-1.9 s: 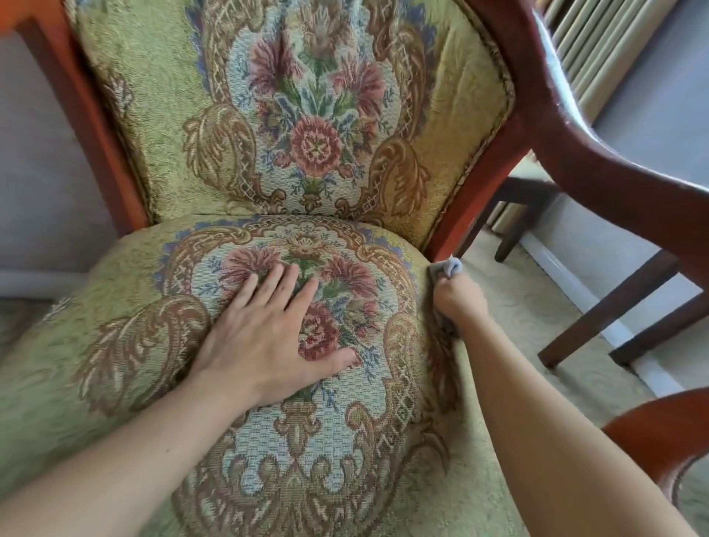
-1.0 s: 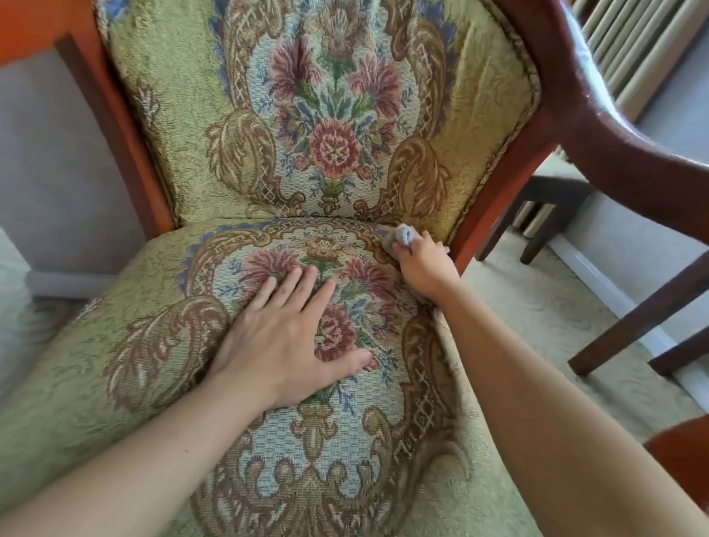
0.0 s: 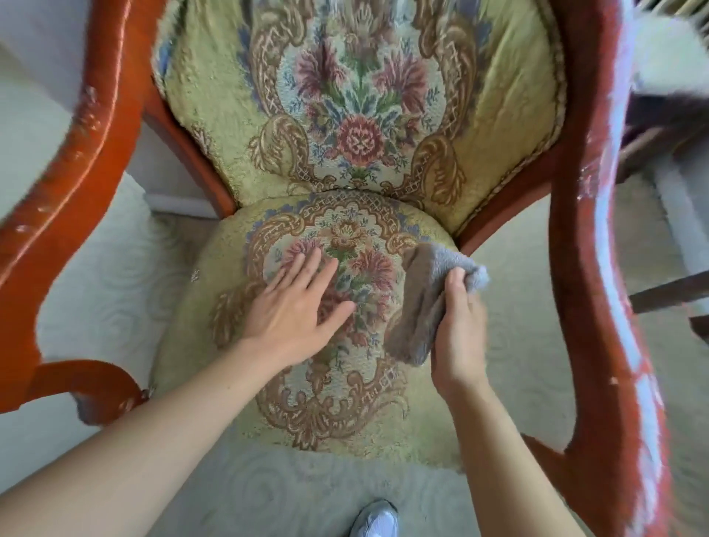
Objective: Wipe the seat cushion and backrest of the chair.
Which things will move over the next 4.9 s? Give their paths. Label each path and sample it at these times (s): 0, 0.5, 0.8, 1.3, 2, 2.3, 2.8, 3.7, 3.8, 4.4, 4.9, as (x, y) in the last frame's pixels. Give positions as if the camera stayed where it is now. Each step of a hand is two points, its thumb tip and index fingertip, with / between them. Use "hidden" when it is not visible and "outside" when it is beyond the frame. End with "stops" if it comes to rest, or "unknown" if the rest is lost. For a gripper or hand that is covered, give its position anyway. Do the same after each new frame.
grey cleaning cloth: (432, 293) (500, 53) outside outside outside outside outside outside outside outside outside
left hand: (352, 298)/(333, 249) (342, 50)/(325, 15) outside (303, 28)/outside (314, 37)/outside (312, 36)/outside (307, 42)/outside (310, 42)/outside (310, 39)/outside (314, 36)/outside (298, 4)/outside
right hand: (453, 267)/(425, 284) outside/(503, 57) outside outside outside outside outside outside outside outside outside

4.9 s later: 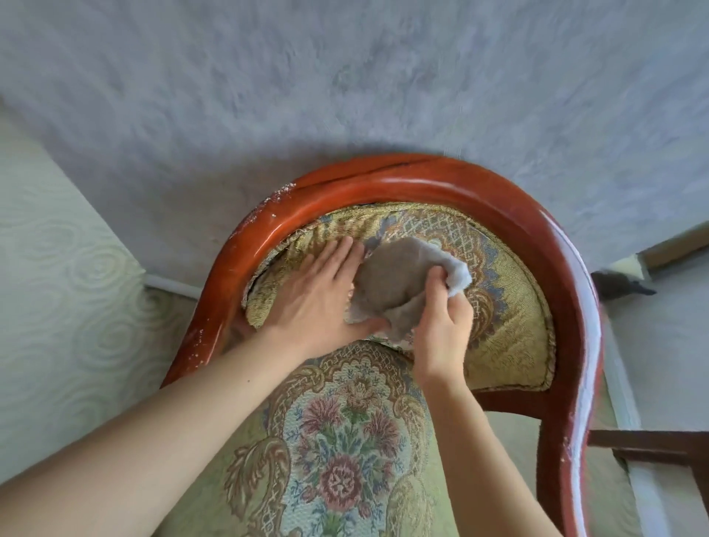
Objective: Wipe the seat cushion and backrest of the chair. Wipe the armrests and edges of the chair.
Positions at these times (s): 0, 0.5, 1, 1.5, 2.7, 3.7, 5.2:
grey cleaning cloth: (401, 282) (382, 415) (225, 499) outside (126, 431) (226, 235) (365, 164)
left hand: (392, 324)/(356, 241) outside/(152, 452) outside outside outside (217, 367)/(181, 373) (239, 329)/(213, 331)
right hand: (436, 268)/(415, 293) (411, 390)/(394, 387) (247, 463)/(216, 491) outside (125, 470)/(152, 487) (212, 276)/(220, 254) (358, 196)/(363, 163)

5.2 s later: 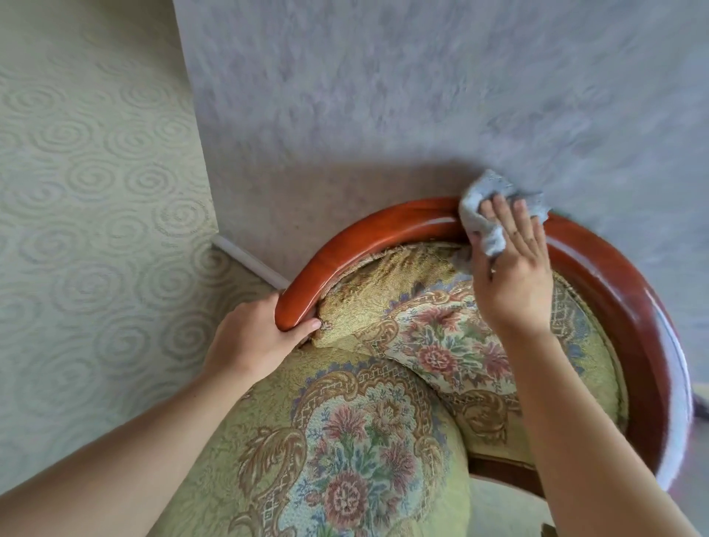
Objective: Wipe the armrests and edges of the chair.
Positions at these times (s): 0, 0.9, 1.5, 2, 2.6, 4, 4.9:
grey cleaning cloth: (496, 207) (549, 219) (372, 230) (556, 234) (599, 241) (378, 238) (689, 338)
left hand: (319, 320)/(292, 313) (317, 319)/(287, 322) (317, 317)/(288, 326) (319, 317)/(288, 325) (321, 315)/(289, 324) (320, 311)/(300, 315) (596, 282)/(556, 224)
right hand: (482, 235)/(490, 205) (530, 249)/(547, 215) (345, 258)/(344, 220) (517, 234)/(544, 214) (579, 266)/(604, 239) (377, 276)/(365, 244) (657, 346)/(686, 323)

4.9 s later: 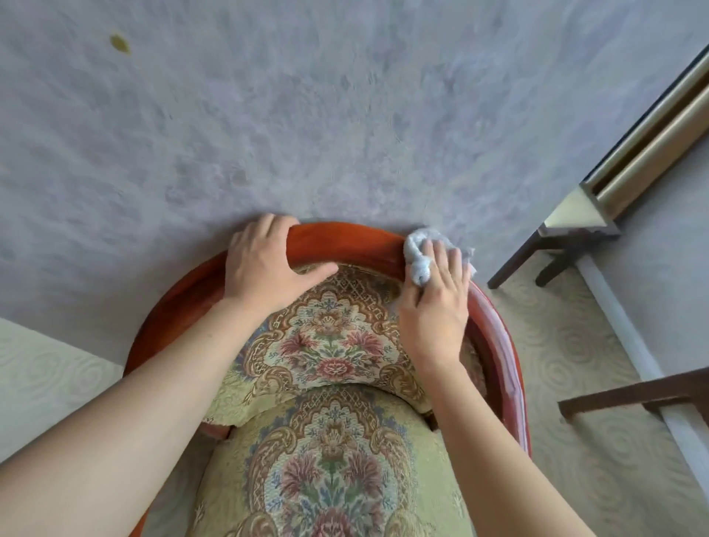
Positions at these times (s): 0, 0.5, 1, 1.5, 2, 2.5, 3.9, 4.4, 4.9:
grey cleaning cloth: (434, 255) (474, 291) (459, 281) (499, 313) (525, 406) (525, 401) (540, 514) outside outside
left hand: (336, 264)/(297, 229) (329, 257)/(296, 233) (407, 282)/(400, 236) (474, 322)/(470, 290) (489, 342)/(463, 291) (486, 342)/(473, 290) (503, 448)/(509, 392) (514, 460)/(515, 396) (521, 465)/(514, 400)
right hand: (417, 276)/(428, 243) (473, 292)/(479, 271) (449, 317)/(462, 278) (496, 324)/(507, 301) (531, 403)/(518, 426) (510, 419)/(534, 399) (496, 519)/(543, 500) outside outside

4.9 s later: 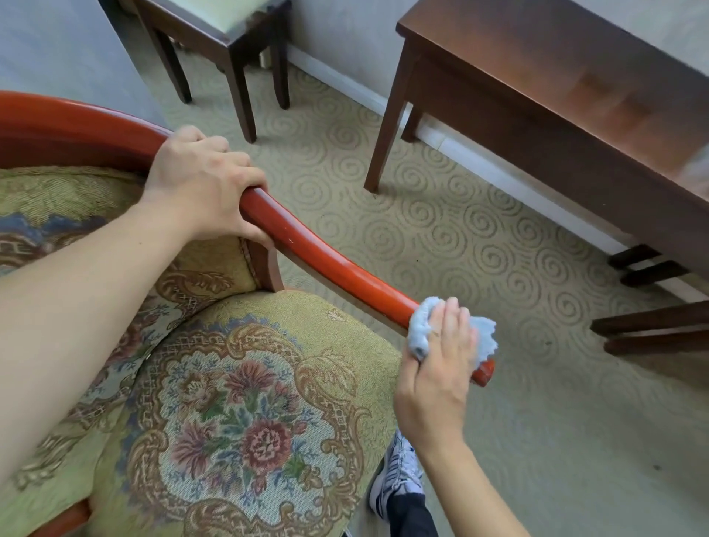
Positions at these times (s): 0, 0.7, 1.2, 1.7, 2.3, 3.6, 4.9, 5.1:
grey cleaning cloth: (449, 330) (485, 362) (344, 262) (389, 293) (413, 304) (304, 223) (424, 314) (470, 338)
right hand: (418, 346)/(441, 309) (484, 366)/(487, 338) (302, 282)/(332, 239) (348, 304)/(374, 264) (415, 311)/(414, 317) (305, 222)/(310, 235) (434, 312)/(431, 329) (481, 342)/(471, 363)

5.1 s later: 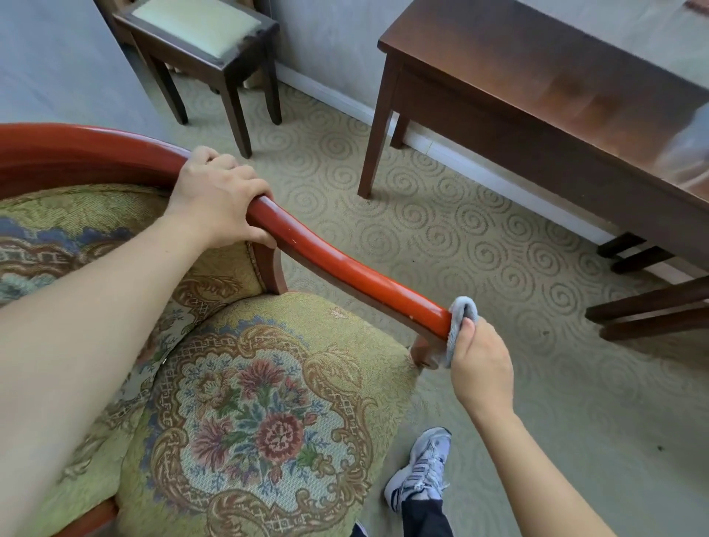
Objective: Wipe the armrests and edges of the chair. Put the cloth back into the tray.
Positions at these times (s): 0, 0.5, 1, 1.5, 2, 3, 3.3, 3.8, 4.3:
grey cleaning cloth: (461, 319) (394, 282) (474, 328) outside outside outside outside outside outside
left hand: (285, 243)/(265, 201) (348, 274)/(340, 246) (464, 337)/(454, 317) outside outside outside outside outside outside
right hand: (471, 322)/(463, 342) (387, 285)/(381, 274) (494, 312)/(485, 319) outside outside outside outside outside outside

